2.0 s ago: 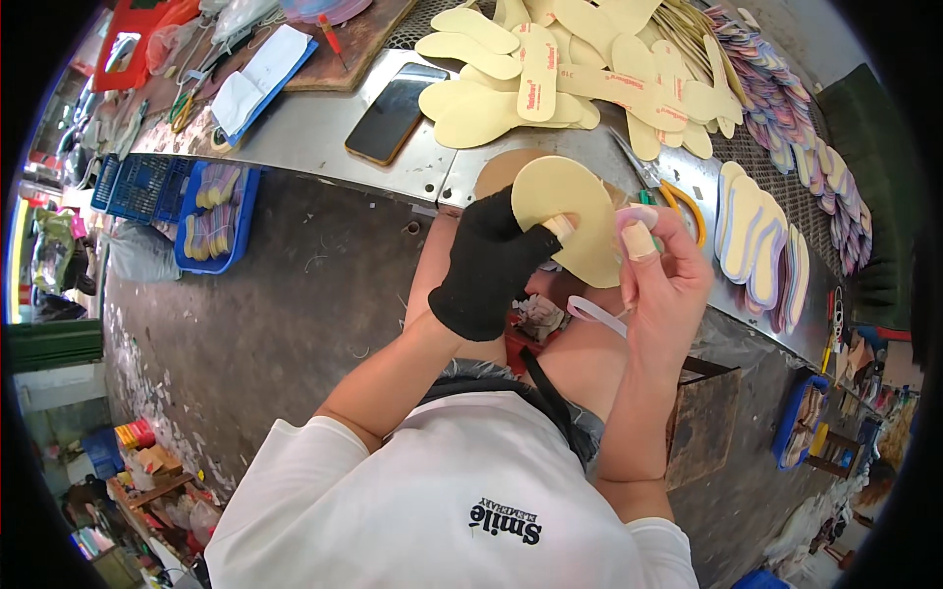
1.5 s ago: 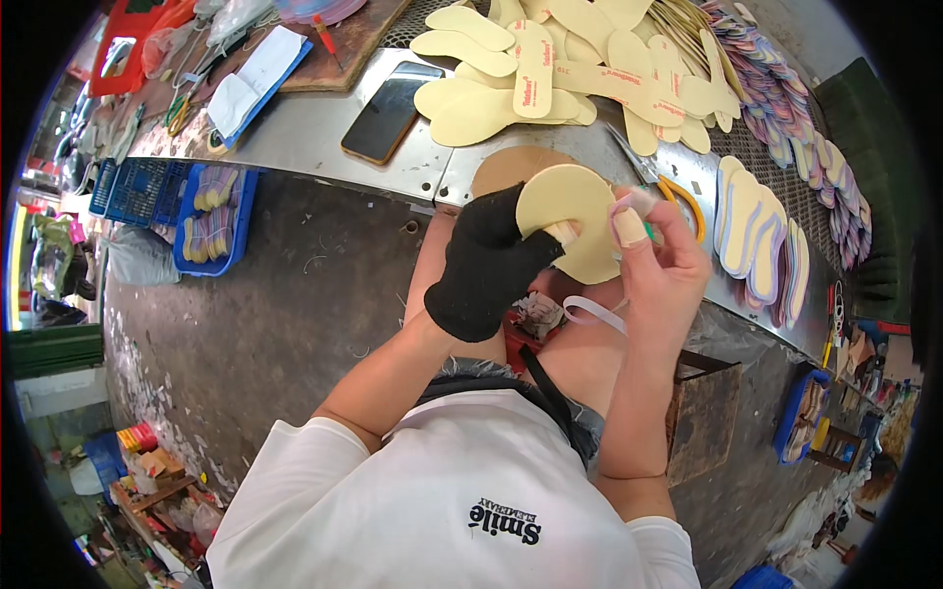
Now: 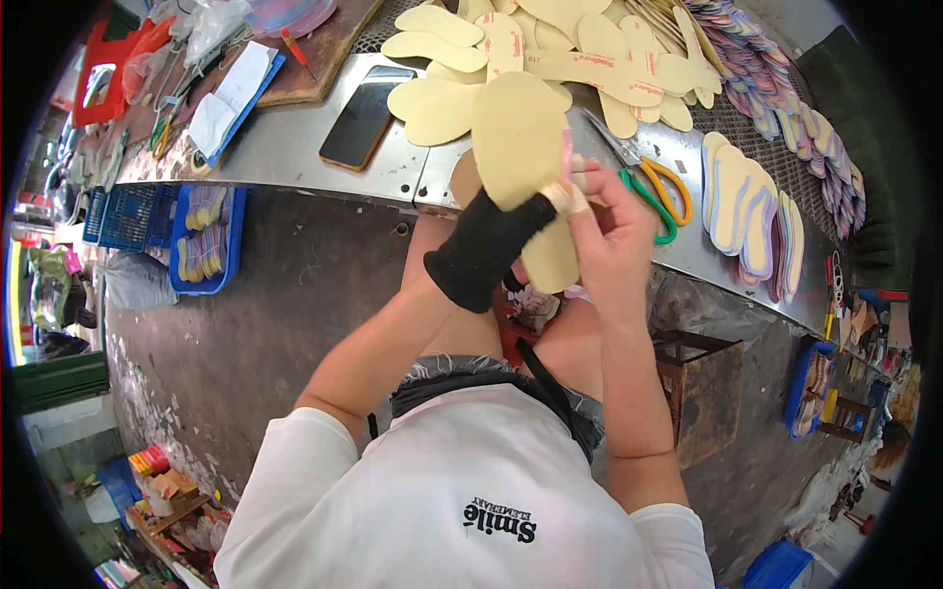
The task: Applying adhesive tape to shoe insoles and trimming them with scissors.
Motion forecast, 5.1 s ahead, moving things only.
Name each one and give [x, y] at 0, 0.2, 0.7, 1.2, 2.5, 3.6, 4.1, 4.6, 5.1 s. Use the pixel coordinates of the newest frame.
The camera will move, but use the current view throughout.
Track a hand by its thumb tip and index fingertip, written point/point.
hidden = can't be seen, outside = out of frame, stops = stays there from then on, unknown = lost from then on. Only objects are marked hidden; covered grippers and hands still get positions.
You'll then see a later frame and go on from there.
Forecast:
cream shoe insole: [530, 174] [502, 158] [514, 165] [525, 168] [541, 296] [533, 242] [514, 227] [486, 204] [485, 198]
pink adhesive tape strip: [572, 184] [558, 206] [552, 220] [554, 214] [606, 261] [577, 207] [550, 223] [540, 213] [547, 240]
left hand: [561, 180]/[570, 152] [530, 150]/[544, 129] [550, 159]/[555, 147] [558, 176]/[550, 147] [531, 318]/[510, 292] [566, 230]/[567, 192] [528, 163]/[524, 156] [520, 200]/[528, 178] [534, 225]/[530, 200]
right hand: [567, 186]/[565, 186] [574, 210]/[568, 203] [554, 241]/[553, 242] [543, 234]/[544, 230] [661, 235]/[658, 211] [570, 241]/[574, 238] [575, 238]/[577, 224] [556, 214]/[553, 217] [553, 247]/[553, 242]

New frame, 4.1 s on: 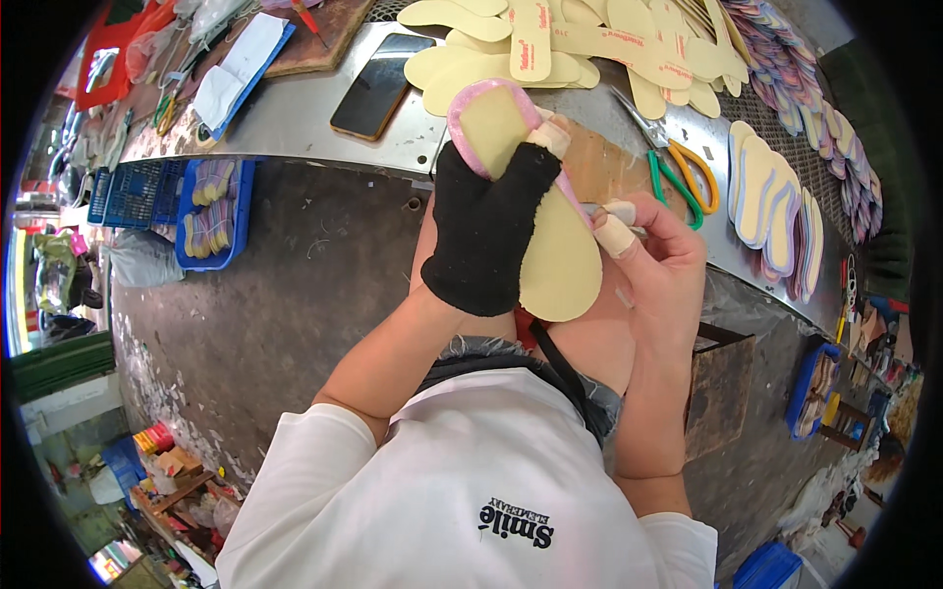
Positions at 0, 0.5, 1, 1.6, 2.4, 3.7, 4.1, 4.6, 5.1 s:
cream shoe insole: [539, 206] [507, 181] [505, 175] [508, 213] [523, 213] [590, 243] [572, 276] [586, 262] [585, 269]
pink adhesive tape strip: [578, 203] [565, 192] [572, 221] [596, 252] [559, 191] [630, 286] [642, 289] [586, 270] [539, 256]
scissors with green and orange handles: [667, 158] [667, 158] [667, 158] [672, 180] [583, 328] [680, 169] stops
left hand: [556, 136]/[551, 129] [545, 177]/[553, 155] [559, 206]/[554, 178] [512, 149]/[558, 163] [514, 153]/[541, 173] [596, 197]/[597, 213] [598, 238]/[576, 261] [604, 221]/[593, 231] [581, 168]/[582, 191]
right hand: [604, 221]/[605, 206] [582, 194]/[579, 197] [579, 230]/[579, 225] [686, 212]/[696, 193] [544, 334]/[580, 310] [615, 214]/[619, 239] [654, 191]/[651, 220] [636, 208]/[630, 235] [606, 242]/[607, 261]

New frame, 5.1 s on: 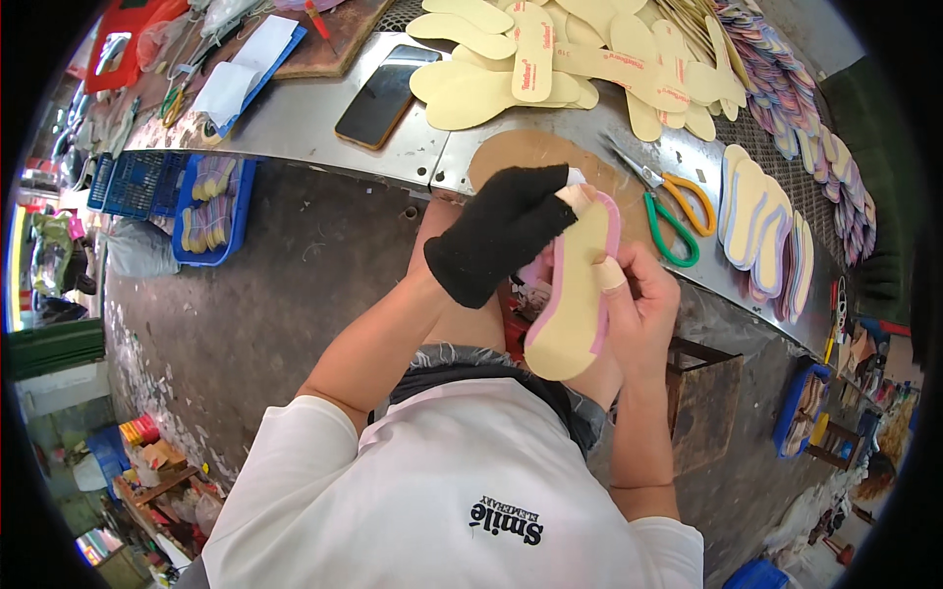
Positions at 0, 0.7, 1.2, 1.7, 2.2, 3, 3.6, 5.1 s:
cream shoe insole: [576, 286] [554, 305] [563, 302] [531, 283] [597, 185] [737, 207] stops
pink adhesive tape strip: [533, 271] [615, 306] [604, 305] [607, 310] [538, 281] [560, 260] [515, 218] [512, 253]
left hand: [578, 190]/[578, 211] [584, 237]/[578, 248] [597, 204]/[585, 215] [569, 201]/[579, 199] [587, 215]/[598, 205] [529, 196]/[550, 170] [482, 104]/[501, 106] [516, 152]/[530, 170]
right hand: [598, 262]/[598, 279] [628, 230]/[611, 243] [606, 225]/[602, 247] [614, 232]/[621, 209] [619, 223]/[609, 220] [718, 224]/[728, 211] [556, 90]/[558, 95] [583, 155]/[572, 145]

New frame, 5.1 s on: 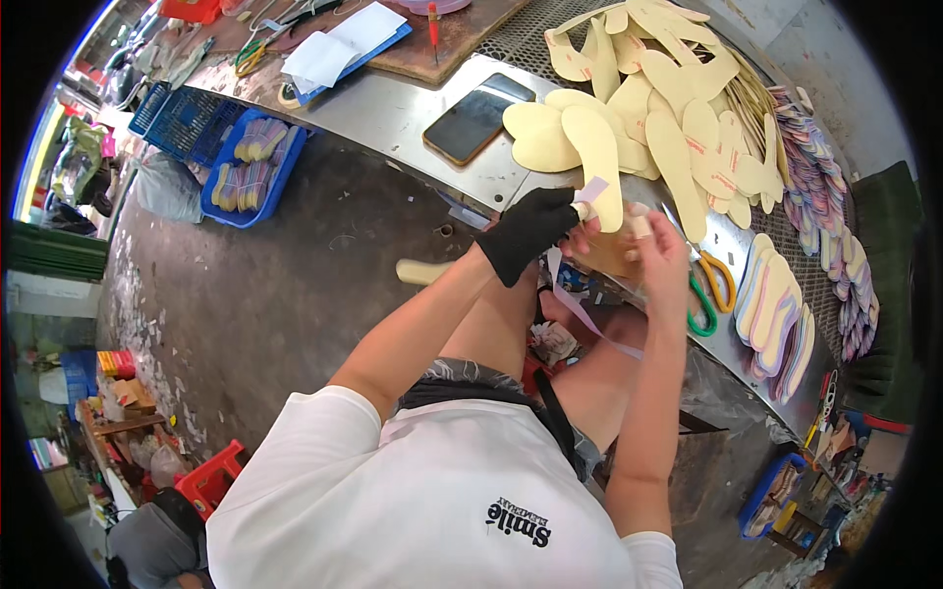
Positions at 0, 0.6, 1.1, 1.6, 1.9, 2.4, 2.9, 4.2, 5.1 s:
cream shoe insole: [424, 272] [424, 272] [424, 272] [424, 272] [424, 272] [424, 272] [424, 272] [440, 273] [704, 368]
pink adhesive tape strip: [563, 292] [529, 262] [544, 272] [564, 281] [554, 284] [449, 318] [393, 329] [400, 299] [670, 345]
left hand: [588, 205]/[594, 223] [518, 176]/[535, 193] [519, 174]/[535, 191] [523, 180]/[534, 185] [525, 174]/[536, 184] [416, 302]/[428, 318] [367, 368]/[371, 367] [403, 322]/[407, 312] [666, 357]/[657, 349]
right hand: [641, 220]/[632, 209] [619, 225]/[626, 223] [623, 229]/[630, 226] [631, 226]/[636, 223] [623, 227]/[630, 223] [428, 267]/[424, 260] [482, 293]/[485, 294] [495, 325]/[489, 303] [693, 354]/[702, 348]

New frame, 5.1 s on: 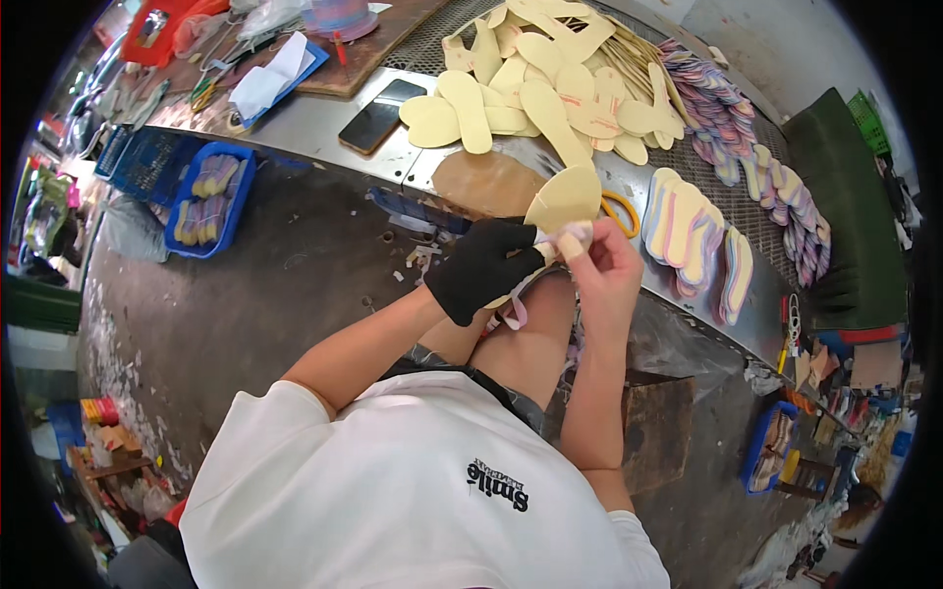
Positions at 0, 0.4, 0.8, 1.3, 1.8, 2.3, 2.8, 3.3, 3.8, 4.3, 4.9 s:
cream shoe insole: [548, 228] [439, 171] [466, 181] [516, 177] [474, 153] [461, 153] [469, 163] [471, 148] [469, 144] [471, 145] [452, 122]
pink adhesive tape strip: [542, 241] [533, 254] [461, 319] [490, 305] [516, 282] [540, 182] [537, 228] [512, 269] [522, 190] [519, 230] [505, 156]
left hand: [544, 255]/[540, 255] [468, 196]/[482, 195] [486, 205]/[501, 186] [423, 167]/[425, 141] [481, 141]/[492, 136] [473, 161]/[482, 153] [483, 181]/[491, 173] [487, 167]/[489, 148] [489, 174]/[493, 156] [492, 174]/[495, 155] [481, 118]/[496, 104]
right hand: [561, 241]/[570, 234] [593, 235]/[596, 234] [510, 242]/[516, 237] [538, 233]/[547, 242] [570, 190]/[564, 199] [553, 186]/[563, 157] [546, 211]/[573, 174] [566, 197]/[560, 190] [530, 166]/[529, 160] [523, 167]/[532, 165] [522, 182]/[529, 180]

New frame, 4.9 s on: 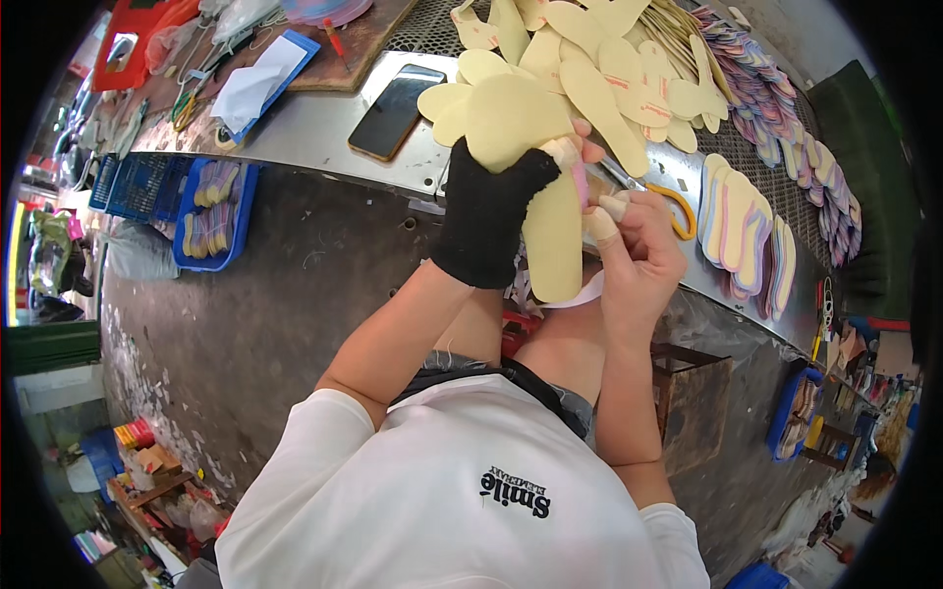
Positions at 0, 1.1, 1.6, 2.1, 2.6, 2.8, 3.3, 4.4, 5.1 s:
cream shoe insole: [539, 180] [504, 144] [528, 151] [556, 178] [541, 237] [480, 260] [503, 296] [530, 222] [506, 173]
pink adhesive tape strip: [581, 188] [558, 199] [570, 195] [586, 220] [573, 238] [563, 250] [612, 246] [562, 216] [558, 196]
left hand: [559, 148]/[566, 118] [549, 130]/[555, 126] [571, 149]/[572, 143] [581, 223]/[578, 198] [519, 235]/[529, 192] [518, 274]/[517, 248] [546, 302]/[541, 284] [568, 178]/[564, 172] [523, 148]/[541, 158]
right hand: [596, 216]/[604, 212] [570, 231]/[571, 231] [564, 220]/[572, 236] [590, 177]/[592, 174] [563, 264]/[569, 235] [564, 274]/[570, 244] [678, 228]/[677, 216] [567, 225]/[568, 219] [588, 203]/[585, 201]

